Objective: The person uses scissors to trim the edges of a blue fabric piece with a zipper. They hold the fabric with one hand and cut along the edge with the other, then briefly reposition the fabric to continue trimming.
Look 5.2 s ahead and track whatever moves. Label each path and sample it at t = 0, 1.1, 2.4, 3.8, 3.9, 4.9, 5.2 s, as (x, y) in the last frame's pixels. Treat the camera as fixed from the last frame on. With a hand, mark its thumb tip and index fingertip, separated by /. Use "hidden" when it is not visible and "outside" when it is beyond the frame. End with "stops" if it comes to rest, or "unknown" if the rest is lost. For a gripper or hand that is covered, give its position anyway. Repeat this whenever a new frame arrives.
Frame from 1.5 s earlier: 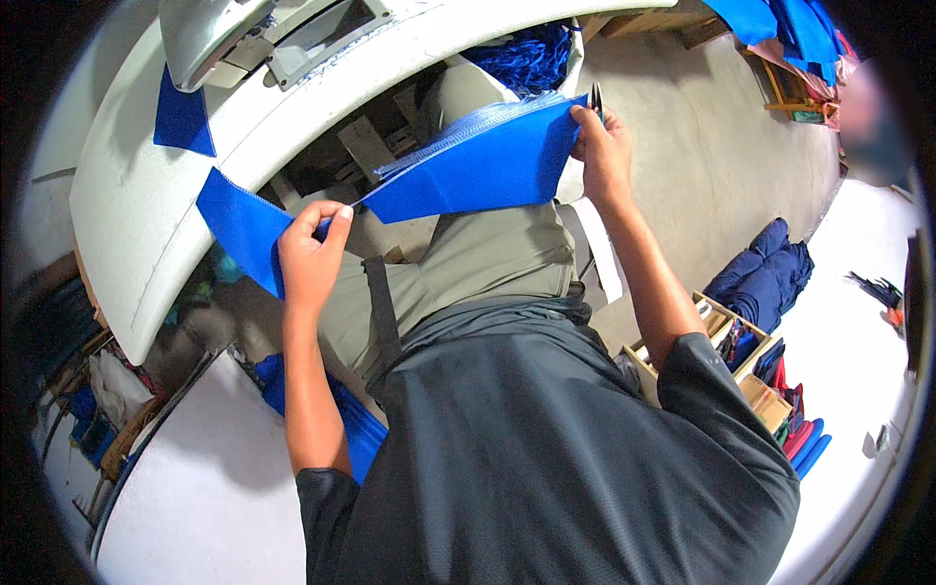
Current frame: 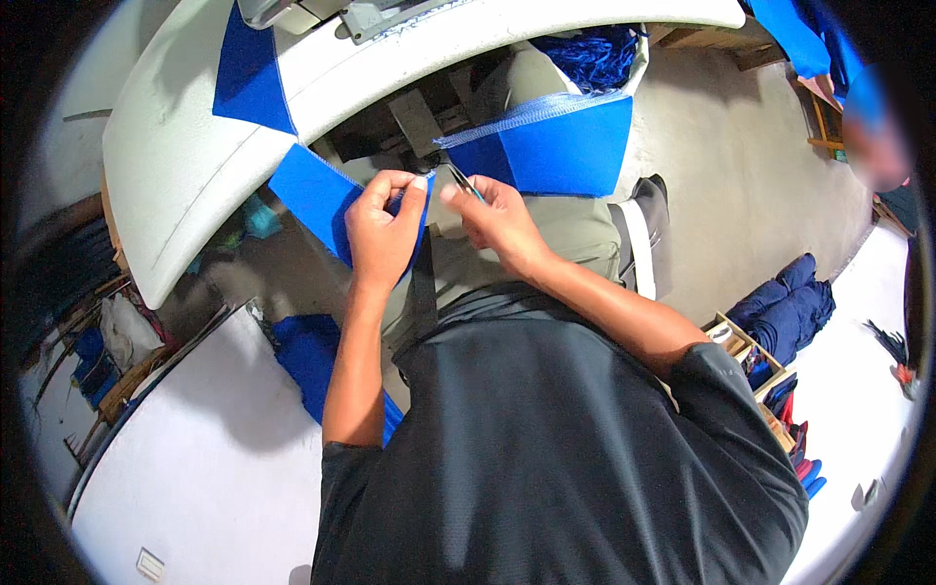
small black thread snips: (464, 181) (664, 106) (466, 183) (673, 124) (676, 122) (454, 179) (607, 156)
blue fabric panel: (322, 202) (549, 153) (552, 150) hidden hidden hidden hidden
blue fabric panel: (249, 82) (298, 153) (321, 178) (558, 146) stops
blue fabric panel: hidden (250, 34) (250, 34) (302, 163) (300, 168) (309, 179) (313, 178)
left hand: (420, 183)/(419, 187) (402, 172)/(395, 170) (422, 182)/(421, 186) (394, 174)/(391, 174) (396, 177)/(393, 177) (404, 186)/(405, 189) (408, 188)/(408, 191)
right hand: (448, 190)/(451, 207) (638, 105)/(636, 110) (448, 188)/(451, 207) (648, 112)/(650, 118) (660, 120)/(643, 126) (450, 196)/(456, 213) (570, 155)/(587, 142)

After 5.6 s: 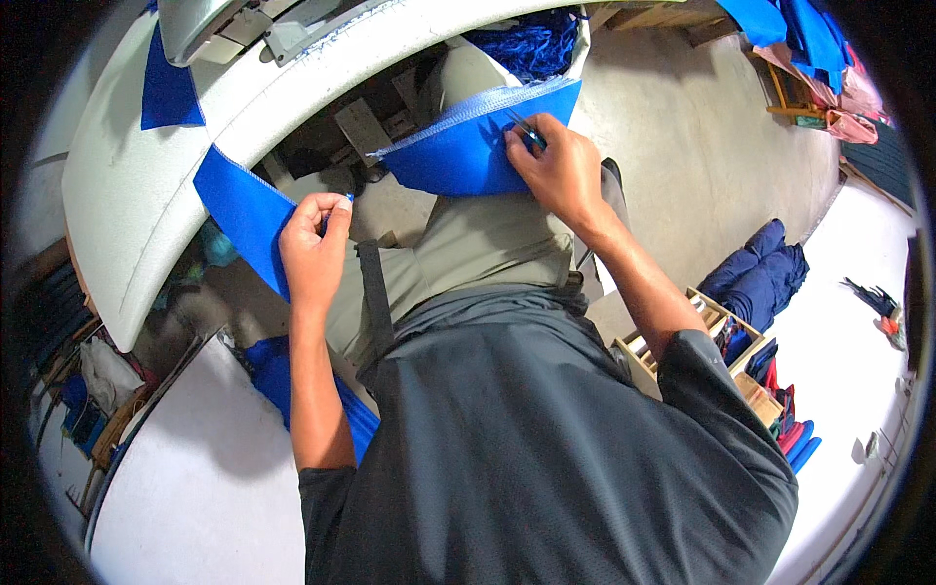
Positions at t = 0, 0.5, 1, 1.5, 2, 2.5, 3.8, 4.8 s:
small black thread snips: (528, 132) (582, 50) (606, 43) (423, 203) (583, 152) (594, 87) (380, 191) (405, 216)
blue fabric panel: (246, 211) (245, 212) (241, 213) (259, 180) (445, 230) (487, 147) stops
blue fabric panel: (168, 94) (168, 94) (168, 94) (168, 94) (198, 179) (224, 213) (249, 225) (107, 157)
left hand: (346, 204)/(347, 208) (345, 204)/(347, 207) (342, 207)/(343, 210) (391, 183)/(389, 184) (316, 214)/(325, 228) (332, 196)/(329, 200) (355, 207)/(357, 212) unknown
right hand: (511, 141)/(526, 133) (566, 53)/(576, 50) (585, 40)/(591, 35) (389, 221)/(393, 220) (542, 160)/(546, 174) (570, 89)/(572, 103) (386, 191)/(391, 224) (367, 238)/(381, 246)

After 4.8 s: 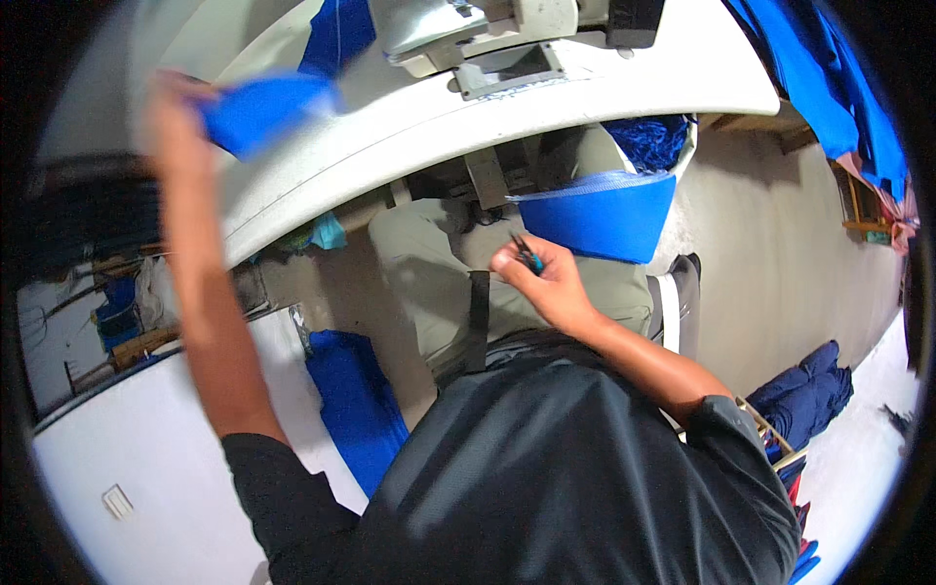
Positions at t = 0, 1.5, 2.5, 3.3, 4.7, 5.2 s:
small black thread snips: (528, 254) (525, 254) (567, 310) (740, 249) (507, 235) (518, 250)
blue fabric panel: (263, 111) (278, 230) (476, 232) (631, 276) (610, 212) (610, 212)
blue fabric panel: (336, 37) (227, 111) (335, 94) (394, 219) (429, 202) (438, 200)
left hand: (180, 100)/(199, 113) (214, 155)/(231, 180) (502, 233)/(496, 246) (409, 252)/(381, 275) (472, 231)/(465, 234) (489, 238)/(486, 241)
right hand: (494, 263)/(502, 273) (505, 260)/(506, 272) (526, 326)/(539, 330) (714, 248)/(706, 241) (510, 222)/(506, 251) (497, 251)/(502, 266)

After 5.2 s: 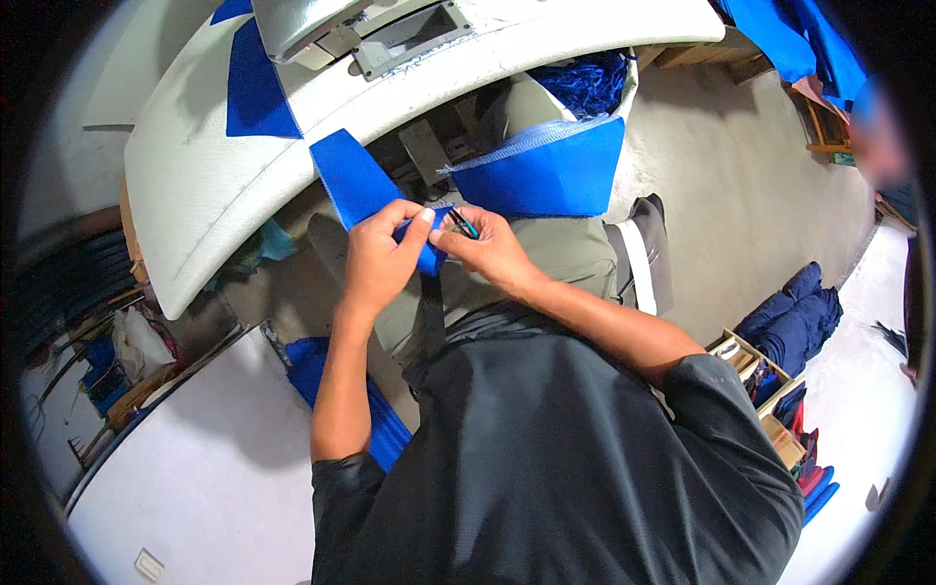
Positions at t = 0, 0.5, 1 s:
small black thread snips: (462, 222) (625, 169) (633, 138)
blue fabric panel: (360, 187) (515, 225) (542, 173)
blue fabric panel: (256, 94) (285, 199) (303, 193)
left hand: (428, 215)/(426, 219) (379, 228)/(381, 240) (403, 198)/(396, 199)
right hand: (439, 228)/(448, 242) (589, 176)/(597, 188) (611, 138)/(614, 149)

